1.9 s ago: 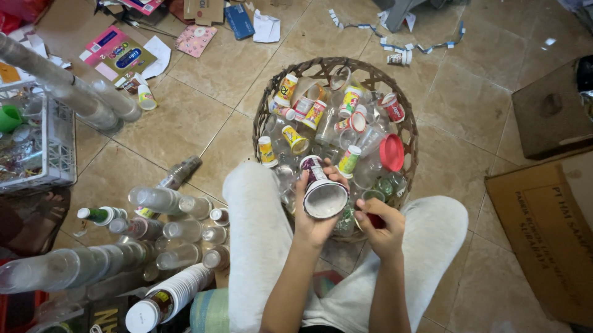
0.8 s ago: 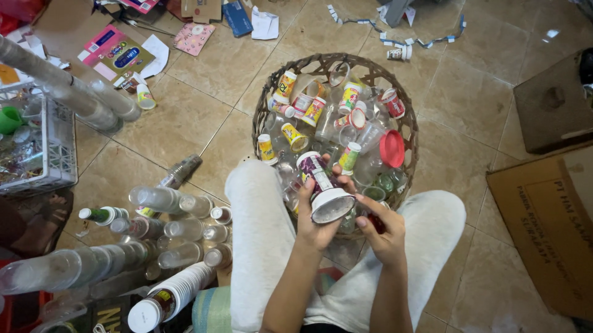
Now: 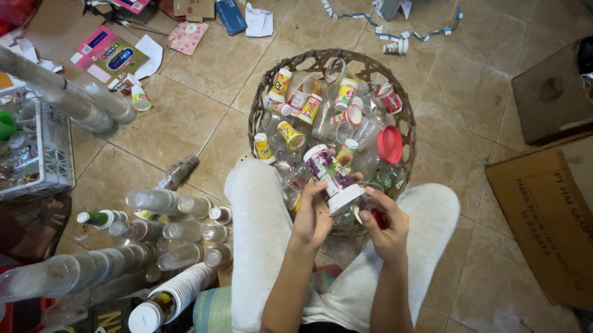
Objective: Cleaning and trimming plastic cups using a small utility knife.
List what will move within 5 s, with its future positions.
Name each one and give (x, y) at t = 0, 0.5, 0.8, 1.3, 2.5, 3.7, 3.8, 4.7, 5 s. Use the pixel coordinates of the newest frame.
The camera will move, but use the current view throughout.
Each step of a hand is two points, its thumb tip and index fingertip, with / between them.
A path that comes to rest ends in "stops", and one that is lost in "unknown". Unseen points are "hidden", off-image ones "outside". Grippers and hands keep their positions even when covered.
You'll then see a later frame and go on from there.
purple-labelled white plastic cup: (332, 178) (322, 183) (319, 185) (316, 190) (317, 191) (318, 189) (320, 188) (307, 184) (324, 183)
small red utility knife: (377, 216) (365, 222) (361, 223) (358, 223) (355, 219) hidden hidden (363, 221) (371, 219)
left hand: (324, 180)/(334, 156) (341, 197)/(334, 173) (342, 195)/(327, 168) (339, 200)/(316, 170) (343, 204)/(306, 167) (344, 198)/(319, 171) (347, 199)/(321, 171) (326, 192)/(311, 165) (337, 191)/(327, 166)
right hand: (361, 214)/(368, 192) (346, 222)/(352, 193) (345, 222)/(354, 191) (342, 224)/(356, 182) (346, 222)/(353, 183) (350, 206)/(351, 179) (353, 205)/(354, 182) (351, 219)/(352, 185) (348, 214)/(356, 191)

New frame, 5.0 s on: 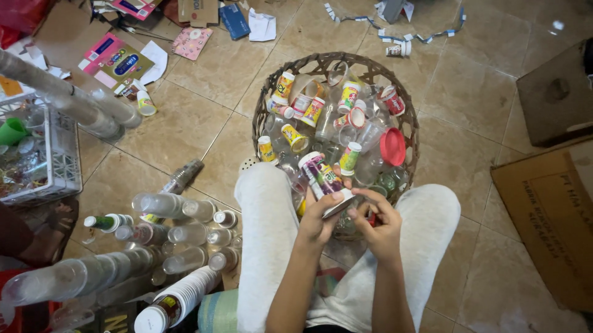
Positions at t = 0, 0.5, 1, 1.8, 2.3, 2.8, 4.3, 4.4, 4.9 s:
purple-labelled white plastic cup: (325, 183) (337, 184) (338, 186) (314, 182) (314, 181) (314, 180) (306, 188) stops
small red utility knife: (372, 218) (383, 215) (384, 213) (406, 212) (379, 232) (375, 231) (365, 225) (365, 226) (358, 226)
left hand: (339, 191)/(329, 166) (351, 193)/(349, 175) (353, 193)/(348, 175) (329, 196)/(317, 171) (310, 170)/(319, 164) (306, 171)/(318, 163) (314, 195)/(286, 159) (315, 196)/(287, 160) (310, 194)/(290, 160)
right hand: (350, 214)/(357, 191) (361, 202)/(365, 197) (364, 199)/(368, 196) (399, 187)/(403, 185) (348, 211)/(355, 209) (330, 200)/(343, 191) (345, 229)/(345, 210) (346, 229)/(345, 212) (342, 227)/(338, 213)

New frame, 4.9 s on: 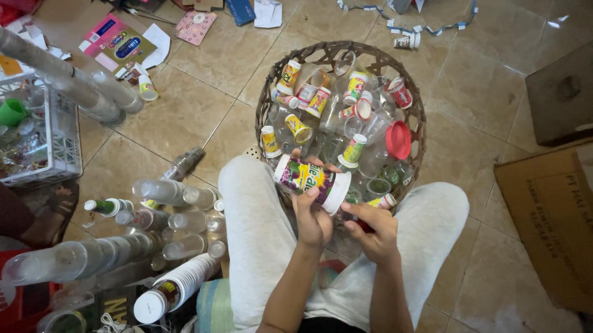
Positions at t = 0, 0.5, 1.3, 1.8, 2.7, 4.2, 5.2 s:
purple-labelled white plastic cup: (311, 181) (314, 182) (313, 182) (312, 190) (314, 192) (326, 174) (332, 176)
small red utility knife: (362, 223) (362, 225) (365, 224) (361, 223) (361, 220) (378, 220) (387, 217)
left hand: (315, 189)/(295, 153) (341, 190)/(298, 155) (330, 183)/(316, 164) (342, 192)/(308, 170) (345, 193)/(313, 175) (358, 174)/(307, 153) (354, 175)/(317, 158)
right hand: (346, 223)/(343, 209) (347, 222)/(344, 206) (348, 223)/(347, 209) (348, 226)/(355, 210) (352, 222)/(363, 213) (357, 190)/(355, 185) (363, 194)/(363, 193)

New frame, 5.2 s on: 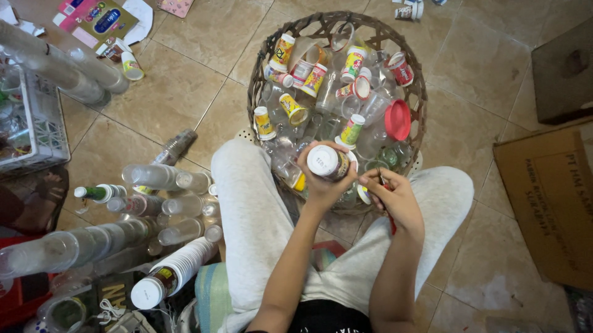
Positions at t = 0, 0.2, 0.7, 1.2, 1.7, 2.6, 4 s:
purple-labelled white plastic cup: (331, 163) (321, 161) (307, 152) (315, 158) (320, 160) (320, 159) (336, 169)
small red utility knife: (387, 203) (375, 183) (379, 214) (383, 213) (393, 221) (374, 199) (387, 206)
left hand: (354, 161)/(315, 144) (348, 161)/(303, 142) (325, 151)/(309, 131) (317, 152)/(316, 139) (301, 154)/(314, 135) (298, 155)/(319, 135) (321, 174)/(336, 136)
right hand: (363, 180)/(362, 179) (356, 178)/(356, 182) (345, 189)/(353, 190) (346, 191)/(354, 192) (347, 170)/(355, 170) (374, 183)/(372, 168) (370, 202)/(372, 177)

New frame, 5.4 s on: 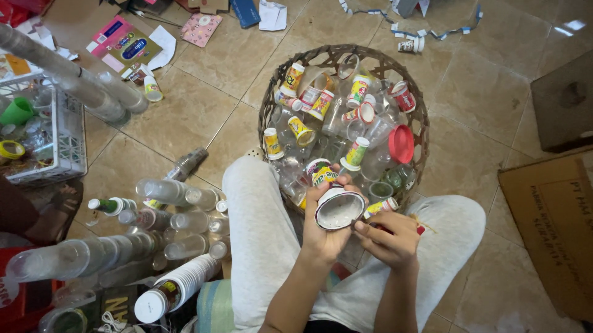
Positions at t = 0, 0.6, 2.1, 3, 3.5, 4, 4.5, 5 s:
purple-labelled white plastic cup: (334, 194) (331, 195) (328, 193) (332, 189) (326, 191) (338, 191) (338, 192) (310, 182)
small red utility knife: (389, 228) (385, 228) (387, 225) (384, 222) (386, 222) (392, 218) (398, 216) (382, 210)
left hand: (323, 185)/(334, 167) (321, 183)/(329, 171) (320, 180)/(332, 165) (326, 176)/(331, 167) (321, 177)/(323, 170) (333, 176)/(338, 174) (337, 177)/(343, 177) (308, 169)/(308, 166)
right hand: (358, 228)/(358, 227) (351, 229)/(351, 227) (353, 226)/(352, 224) (351, 220)/(350, 216) (354, 220)/(355, 219) (358, 211)/(362, 212) (365, 211)/(368, 213) (360, 208)/(357, 200)

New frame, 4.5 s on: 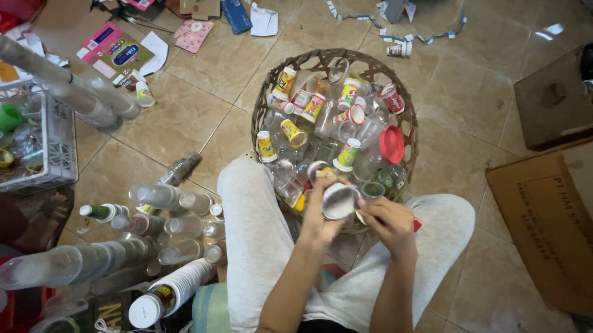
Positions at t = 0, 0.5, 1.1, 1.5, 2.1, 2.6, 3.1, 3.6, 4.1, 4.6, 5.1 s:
purple-labelled white plastic cup: (333, 191) (305, 183) (297, 180) (317, 176) (327, 177) (322, 182) (324, 193) stops
small red utility knife: (391, 215) (376, 209) (373, 207) (382, 206) (364, 223) (373, 225) (371, 230) (371, 230) (368, 226) stops
left hand: (332, 177)/(337, 176) (302, 169)/(303, 166) (291, 167)/(293, 165) (308, 171)/(316, 165) (331, 179)/(342, 167) (352, 200)/(313, 152) (356, 204)/(306, 158) (356, 205)/(308, 161) (355, 202)/(313, 162) stops
right hand: (359, 210)/(362, 212) (354, 207)/(352, 199) (352, 212)/(358, 197) (364, 201)/(376, 176) (345, 222)/(349, 208) (356, 225)/(363, 212) (358, 226)/(362, 222) (356, 226)/(358, 221) (357, 222)/(359, 220) (353, 222)/(357, 219) (356, 217)/(358, 218)

